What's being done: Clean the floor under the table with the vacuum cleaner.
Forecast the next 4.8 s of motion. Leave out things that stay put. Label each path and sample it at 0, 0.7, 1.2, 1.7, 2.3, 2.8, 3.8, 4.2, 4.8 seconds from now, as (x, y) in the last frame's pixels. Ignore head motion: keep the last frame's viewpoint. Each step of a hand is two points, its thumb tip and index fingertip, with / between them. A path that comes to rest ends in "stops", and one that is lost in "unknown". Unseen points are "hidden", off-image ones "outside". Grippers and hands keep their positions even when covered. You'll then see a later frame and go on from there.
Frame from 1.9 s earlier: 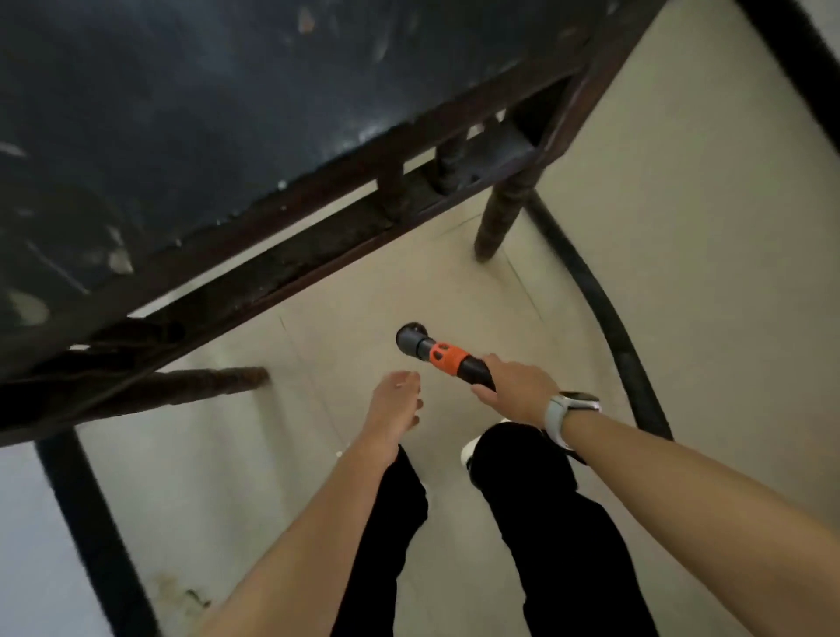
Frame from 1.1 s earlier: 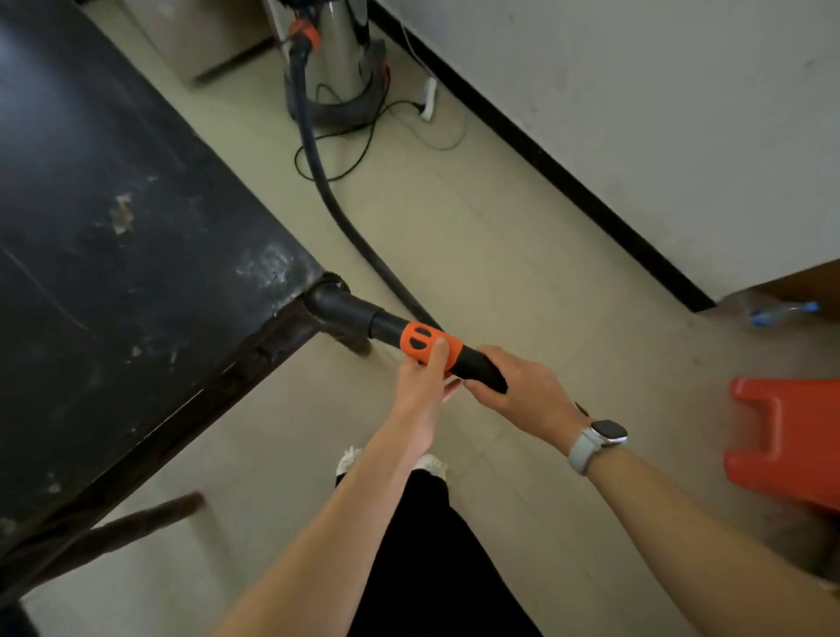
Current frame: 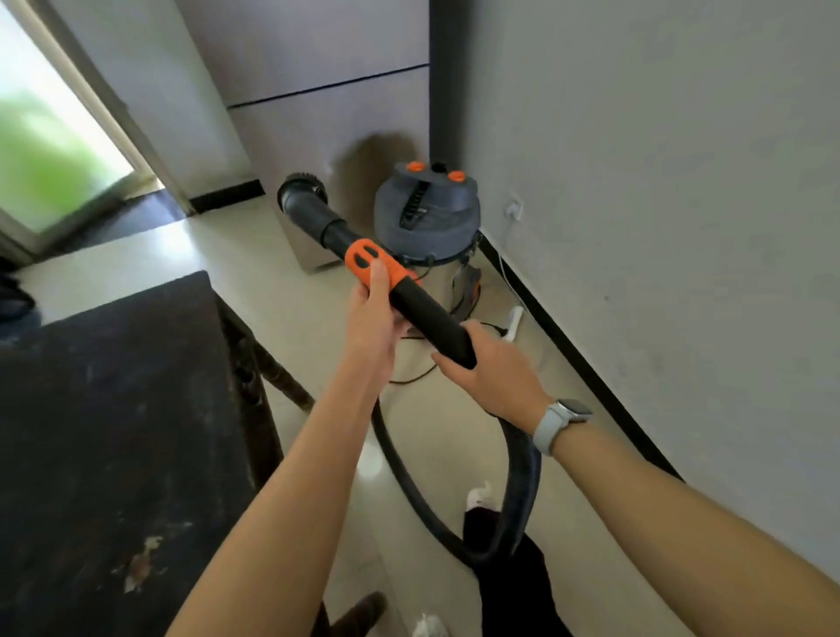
black vacuum hose wand with orange collar and brush nozzle: (381, 268) (229, 116) (116, 83) (116, 82) (158, 98) (186, 106) (141, 122) (56, 165) outside
left hand: (385, 263)/(396, 264) (242, 106)/(254, 119) (126, 74)/(142, 92) (122, 70)/(136, 81) (162, 84)/(173, 94) (182, 90)/(193, 102) (123, 117)/(138, 120) (61, 136)/(65, 147) (8, 263)/(5, 263)
right hand: (433, 355)/(453, 341) (313, 156)/(319, 142) (193, 102)/(202, 94) (179, 93)/(185, 89) (201, 109)/(214, 109) (207, 130)/(215, 129) (114, 149)/(125, 156) (53, 162)/(47, 166) outside

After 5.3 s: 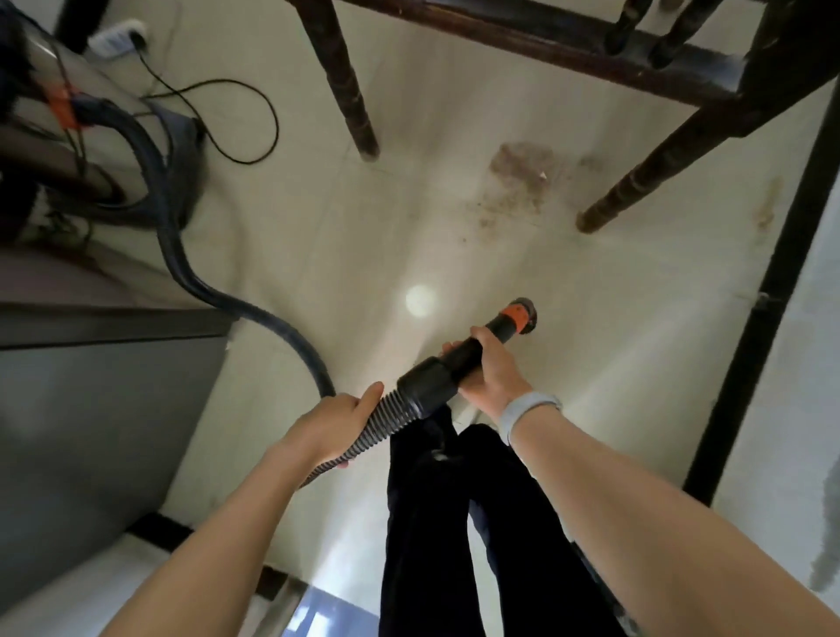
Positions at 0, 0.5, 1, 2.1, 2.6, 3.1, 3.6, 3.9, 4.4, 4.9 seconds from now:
black vacuum hose wand with orange collar and brush nozzle: (512, 320) (443, 227) (375, 220) (368, 227) (389, 191) (370, 219) (365, 239) (377, 252) (382, 251) (380, 274)
left hand: (382, 385)/(360, 440) (341, 307)/(356, 333) (359, 271)/(350, 273) (363, 281)/(358, 278) (389, 238)/(384, 237) (369, 273)/(366, 268) (369, 296)/(363, 289) (380, 312)/(375, 298) (382, 285)/(381, 294) (380, 302)/(376, 313)
right hand: (460, 330)/(460, 339) (413, 233)/(410, 244) (360, 230)/(361, 238) (358, 235)/(360, 242) (383, 193)/(388, 201) (358, 225)/(362, 229) (353, 243)/(357, 249) (365, 256)/(368, 263) (375, 246)/(378, 251) (374, 267)/(376, 274)

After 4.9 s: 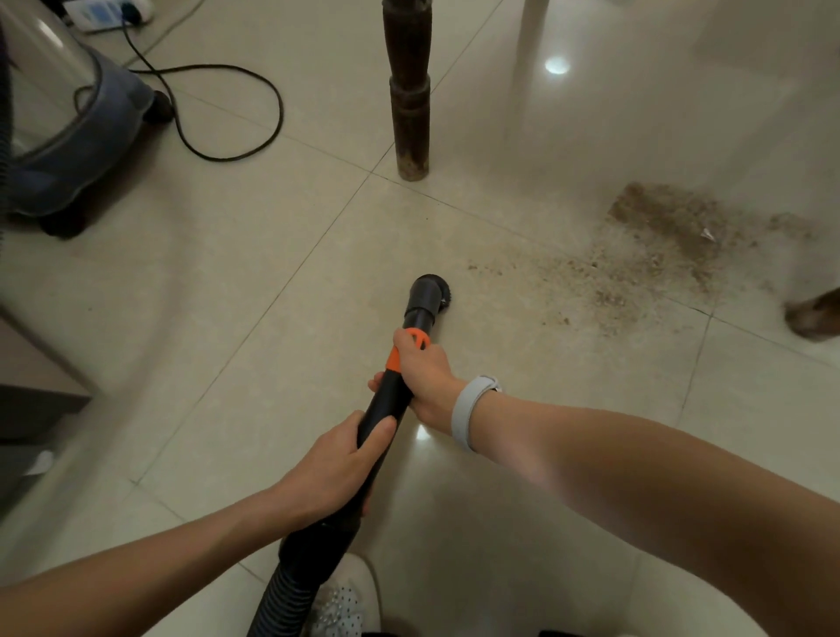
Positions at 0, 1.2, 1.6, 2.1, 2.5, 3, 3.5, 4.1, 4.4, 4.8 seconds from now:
black vacuum hose wand with orange collar and brush nozzle: (406, 349) (401, 438) (413, 482) (391, 403) (394, 481) (375, 431) (514, 409) (647, 392) (664, 375) (611, 375)
left hand: (396, 416)/(380, 443) (380, 500)/(364, 515) (403, 530)/(384, 556) (386, 441)/(372, 464) (375, 525)/(358, 538) (389, 476)/(378, 465) (506, 441)/(478, 458) (642, 416)/(607, 423) (660, 408)/(627, 418) (604, 406)/(572, 416)
right hand: (393, 336)/(395, 351) (411, 380)/(406, 401) (419, 419)/(418, 439) (381, 349)/(385, 371) (412, 422)/(406, 442) (386, 375)/(381, 396) (527, 360)/(518, 377) (666, 347)/(645, 365) (674, 329)/(653, 348) (610, 335)/(599, 346)

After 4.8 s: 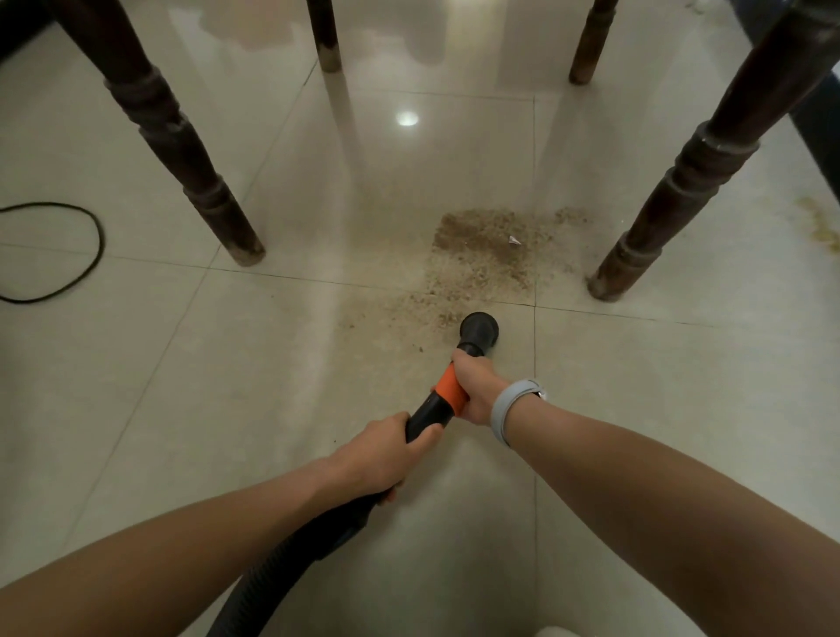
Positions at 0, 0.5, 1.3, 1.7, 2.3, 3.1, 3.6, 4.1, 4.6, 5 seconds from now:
black vacuum hose wand with orange collar and brush nozzle: (451, 390) (372, 436) (249, 381) (246, 352) (290, 363) (326, 378) (341, 418) (348, 341) (397, 378) (442, 372)
left hand: (439, 424)/(418, 443) (360, 476)/(344, 498) (244, 414)/(249, 452) (250, 384)/(255, 418) (282, 398)/(276, 429) (316, 410)/(307, 442) (328, 453)/(316, 486) (343, 373)/(338, 407) (387, 414)/(378, 444) (432, 409)/(414, 436)
right hand: (447, 353)/(448, 364) (385, 387)/(382, 408) (244, 362)/(252, 372) (356, 440)/(347, 397) (402, 436)/(375, 400) (321, 334)/(326, 349) (346, 364)/(345, 389) (331, 332)/(341, 345) (387, 365)/(390, 379) (432, 360)/(431, 374)

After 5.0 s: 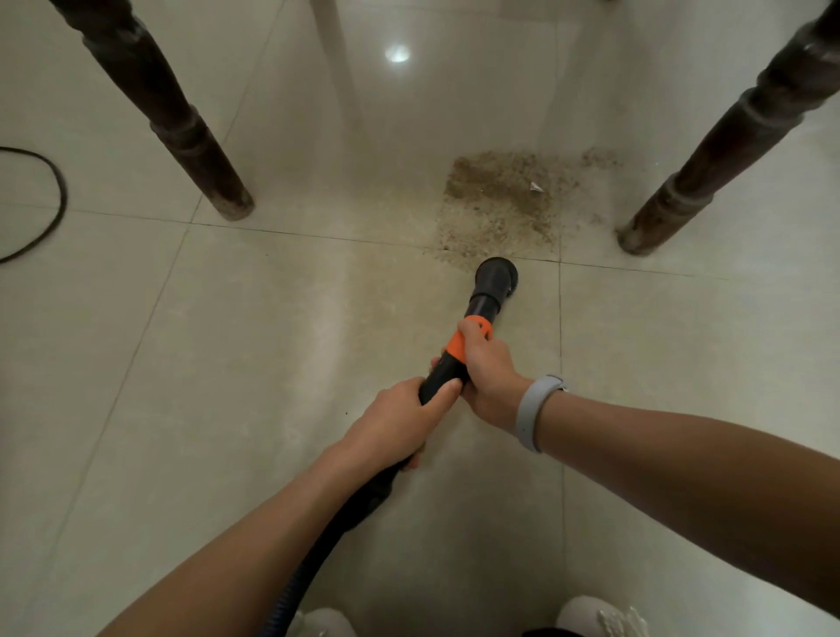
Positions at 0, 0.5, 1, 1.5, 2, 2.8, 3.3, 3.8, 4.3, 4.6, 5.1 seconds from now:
black vacuum hose wand with orange collar and brush nozzle: (466, 339) (389, 317) (454, 330) (548, 326) (551, 398) (571, 448) (361, 305) (350, 278) (364, 259) (377, 255) (399, 268)
left hand: (458, 381)/(438, 410) (386, 357)/(376, 390) (448, 368)/(435, 394) (540, 363)/(518, 383) (529, 431)/(516, 448) (542, 477)/(516, 484) (352, 342)/(347, 381) (352, 310)/(348, 349) (364, 281)/(357, 324) (377, 302)/(370, 349) (386, 319)/(378, 362)
right hand: (454, 326)/(451, 340) (374, 305)/(379, 319) (439, 314)/(441, 327) (532, 308)/(532, 320) (567, 352)/(560, 369) (603, 408)/(587, 423) (406, 294)/(402, 311) (377, 275)/(383, 289) (360, 247)/(361, 252) (371, 247)/(373, 252) (380, 258)/(387, 274)

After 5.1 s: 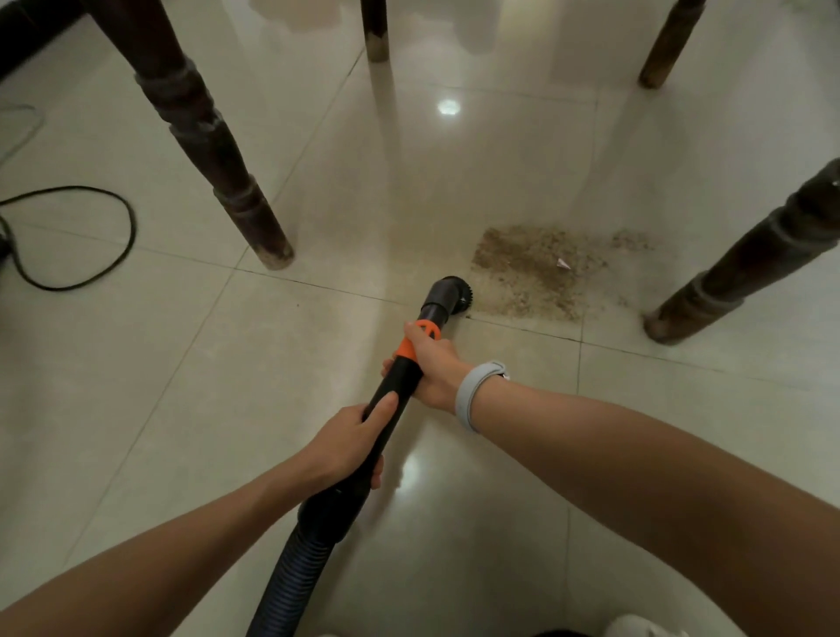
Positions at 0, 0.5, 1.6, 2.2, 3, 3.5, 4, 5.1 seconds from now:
black vacuum hose wand with orange collar and brush nozzle: (416, 341) (435, 330) (519, 344) (577, 322) (599, 354) (601, 364) (586, 330) (492, 337)
left hand: (397, 393)/(385, 435) (413, 379)/(400, 428) (489, 384)/(464, 421) (548, 357)/(519, 390) (562, 388)/(530, 415) (565, 403)/(534, 427) (563, 373)/(533, 396) (472, 390)/(441, 407)
right hand: (400, 328)/(405, 343) (418, 320)/(417, 338) (503, 329)/(496, 345) (559, 311)/(551, 327) (580, 339)/(570, 356) (581, 349)/(570, 368) (566, 314)/(552, 330) (470, 322)/(465, 340)

